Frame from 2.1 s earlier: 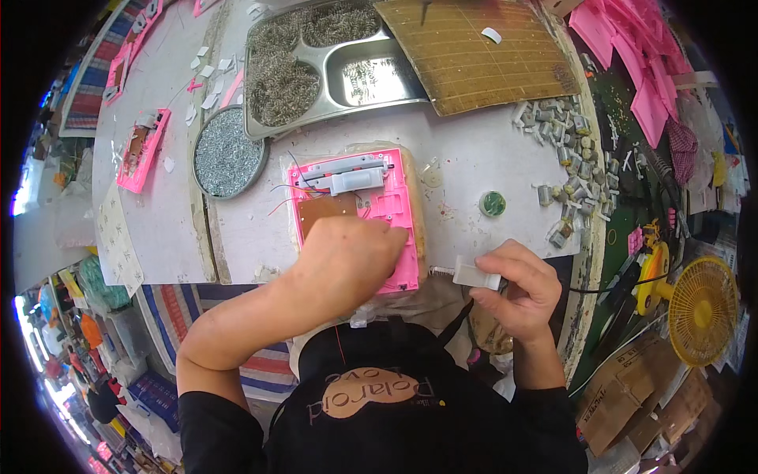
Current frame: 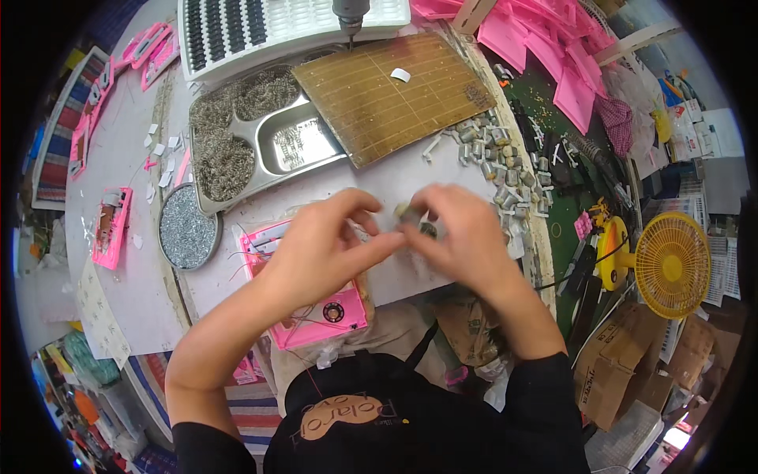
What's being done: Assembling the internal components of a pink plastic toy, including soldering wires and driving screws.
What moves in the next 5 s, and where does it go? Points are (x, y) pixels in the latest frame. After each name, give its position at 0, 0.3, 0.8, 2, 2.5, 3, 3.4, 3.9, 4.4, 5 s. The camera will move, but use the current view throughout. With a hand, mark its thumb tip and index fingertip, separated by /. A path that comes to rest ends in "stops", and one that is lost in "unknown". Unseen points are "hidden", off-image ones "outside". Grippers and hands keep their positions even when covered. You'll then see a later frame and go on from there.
small silver motor: (409, 216) (441, 287) (472, 274) (432, 229) (351, 299) (349, 300) (339, 319) (351, 314) (353, 255) (334, 256)
bunch of thin colored wires: (244, 258) (244, 258) (244, 258) (244, 258) (244, 258) (244, 258) (244, 258) (244, 258) (244, 258) (277, 261)
left hand: (384, 246)/(371, 226) (432, 300)/(422, 288) (476, 109)/(460, 101) (364, 260)/(367, 251) (344, 319)/(333, 298) (346, 321)/(332, 303) (339, 324)/(328, 315) (339, 324)/(329, 308) (330, 320)/(330, 307) (278, 282)/(271, 263)
right hand: (409, 228)/(422, 205) (440, 309)/(438, 291) (465, 298)/(460, 255) (443, 234)/(427, 217) (362, 317)/(349, 274) (359, 319)/(348, 279) (363, 325)/(344, 315) (374, 321)/(355, 316) (365, 269)/(358, 244) (348, 266)/(339, 245)

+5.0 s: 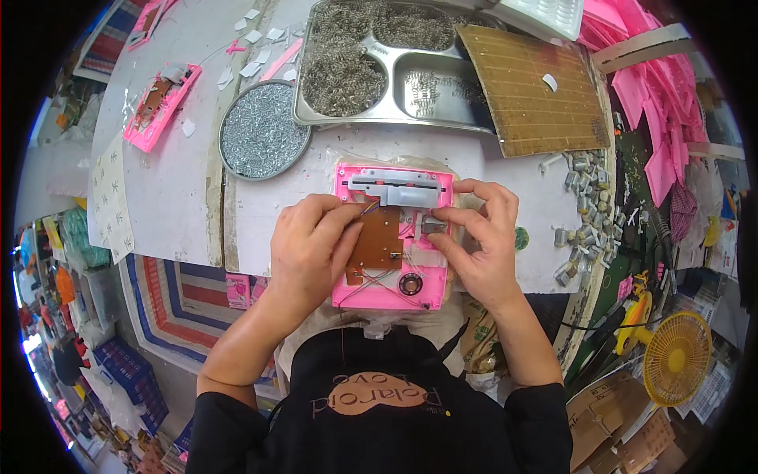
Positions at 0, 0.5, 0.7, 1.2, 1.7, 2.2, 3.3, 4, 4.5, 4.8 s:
black soldering iron: hidden hidden hidden hidden hidden hidden (668, 269) (533, 304) (507, 298) (504, 296)
bunch of thin colored wires: (370, 207) (367, 221) (369, 223) (361, 224) (359, 202) (386, 217) (406, 221) (411, 216) stops
left hand: (353, 229)/(357, 207) (349, 247)/(346, 242) (358, 249)/(355, 244) (326, 273)/(315, 239) (345, 212)/(350, 191) (381, 253)/(385, 243) (396, 225)/(397, 222) (414, 242)/(414, 232) stops
right hand: (434, 239)/(438, 216) (442, 236)/(446, 213) (417, 235)/(413, 215) (390, 222)/(384, 207) (415, 230)/(412, 216) (399, 245)/(394, 230) (658, 267)/(664, 263) (500, 313)/(523, 297) (478, 301)/(500, 288) (472, 298)/(497, 286)

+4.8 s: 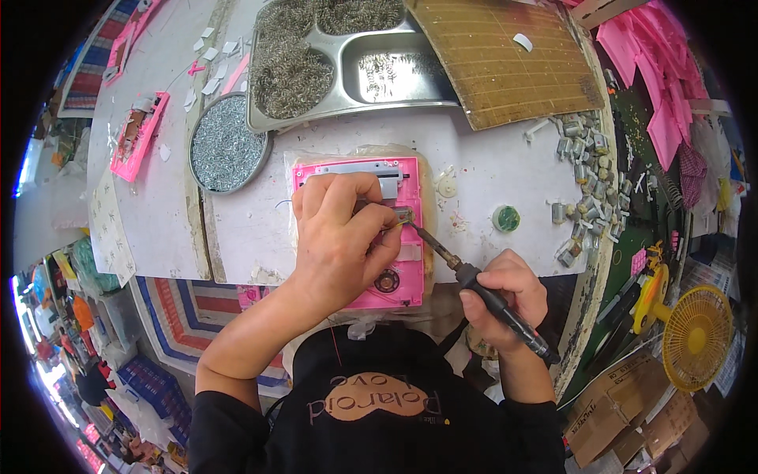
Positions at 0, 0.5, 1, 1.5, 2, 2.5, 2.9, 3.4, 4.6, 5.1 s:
black soldering iron: (483, 290) (492, 295) (498, 295) (483, 284) (481, 283) (489, 284) (497, 285) (504, 275) (398, 193) (429, 225)
bunch of thin colored wires: (379, 211) (379, 210) (377, 208) (378, 210) (381, 213) (382, 213) (381, 212) (334, 206) (357, 204) (360, 213)
left hand: (386, 233)/(388, 224) (388, 232)/(387, 224) (387, 231)/(388, 221) (388, 227)/(390, 219) (385, 229)/(395, 216) (381, 232)/(395, 218) (384, 225)/(394, 217) (305, 226)/(298, 206) (350, 212)/(347, 207) (350, 215)/(341, 209)
right hand: (457, 291)/(482, 277) (466, 295)/(492, 282) (474, 294)/(500, 281) (458, 284)/(483, 267) (457, 282)/(481, 267) (462, 281)/(487, 268) (473, 281)/(498, 266) (481, 273)/(509, 259) (375, 205)/(376, 147) (398, 252)/(416, 213)

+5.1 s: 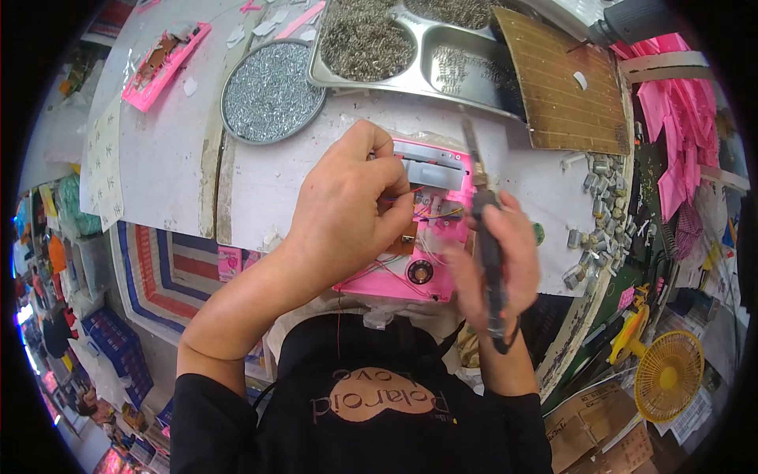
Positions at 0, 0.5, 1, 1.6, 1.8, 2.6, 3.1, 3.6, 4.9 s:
black soldering iron: (487, 225) (486, 274) (481, 270) (487, 272) (484, 268) (488, 264) (504, 278) (510, 282) (529, 314)
bunch of thin colored wires: (409, 198) (412, 195) (411, 195) (412, 194) (409, 193) (410, 194) (409, 192) (405, 194) (390, 187)
left hand: (397, 198)/(391, 189) (397, 195)/(390, 189) (399, 194)/(391, 192) (400, 193)/(390, 190) (399, 193)/(393, 189) (398, 193)/(393, 190) (399, 192)/(392, 191) (399, 193)/(392, 191) (410, 262)/(425, 251)
right hand: (444, 246)/(483, 210) (471, 278)/(484, 263) (466, 268)/(470, 261) (474, 269)/(479, 259) (472, 266)/(475, 254) (471, 259)/(476, 246) (488, 278)/(501, 262) (497, 284)/(511, 263) (517, 317)/(532, 300)

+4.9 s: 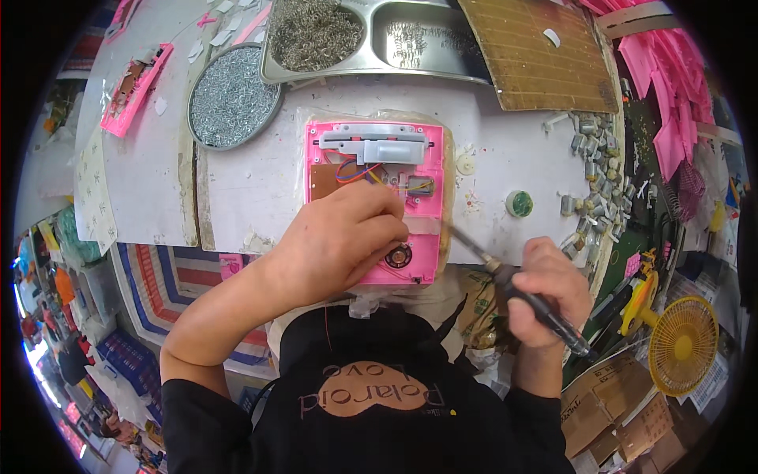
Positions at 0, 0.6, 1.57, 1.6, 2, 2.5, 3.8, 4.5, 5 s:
black soldering iron: (518, 290) (483, 292) (516, 287) (517, 287) (495, 297) (485, 297) (547, 298) (590, 307) (677, 254)
left hand: (388, 246)/(399, 233) (380, 249)/(393, 234) (385, 248)/(399, 233) (387, 247)/(400, 232) (382, 247)/(395, 235) (382, 247)/(393, 235) (357, 258)/(386, 235) (346, 170)/(336, 166) (331, 173)/(327, 157)
right hand: (506, 295)/(519, 275) (469, 291)/(467, 277) (509, 296)/(518, 273) (510, 295)/(519, 272) (481, 299)/(485, 283) (467, 301)/(472, 279) (537, 307)/(549, 282) (589, 309)/(598, 286) (682, 243)/(682, 239)

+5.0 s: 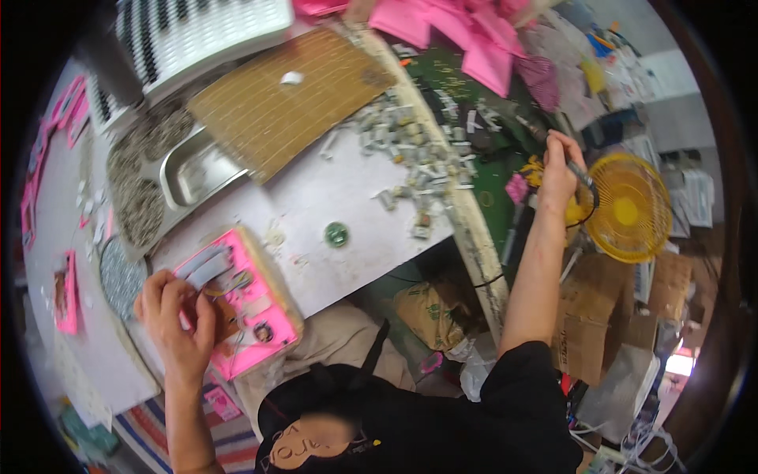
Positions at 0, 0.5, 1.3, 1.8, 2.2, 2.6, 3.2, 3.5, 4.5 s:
pink plastic back cover: (487, 66) (487, 66) (487, 66) (487, 66) (487, 66) (501, 61) (508, 49) outside (233, 300)
left hand: (197, 299)/(188, 291) (240, 327)/(239, 316) (246, 304)/(243, 280) (246, 298)/(243, 279) (238, 283)/(240, 269) (239, 269)/(235, 255) (242, 276)/(237, 254) (229, 272)/(208, 244) (233, 331)/(186, 286)
right hand: (552, 136)/(551, 132) (343, 267)/(341, 259) (262, 271)/(277, 263) (271, 259)/(282, 250) (264, 274)/(277, 265) (457, 47)/(477, 42) (509, 27)/(513, 32) outside (286, 299)/(276, 242)

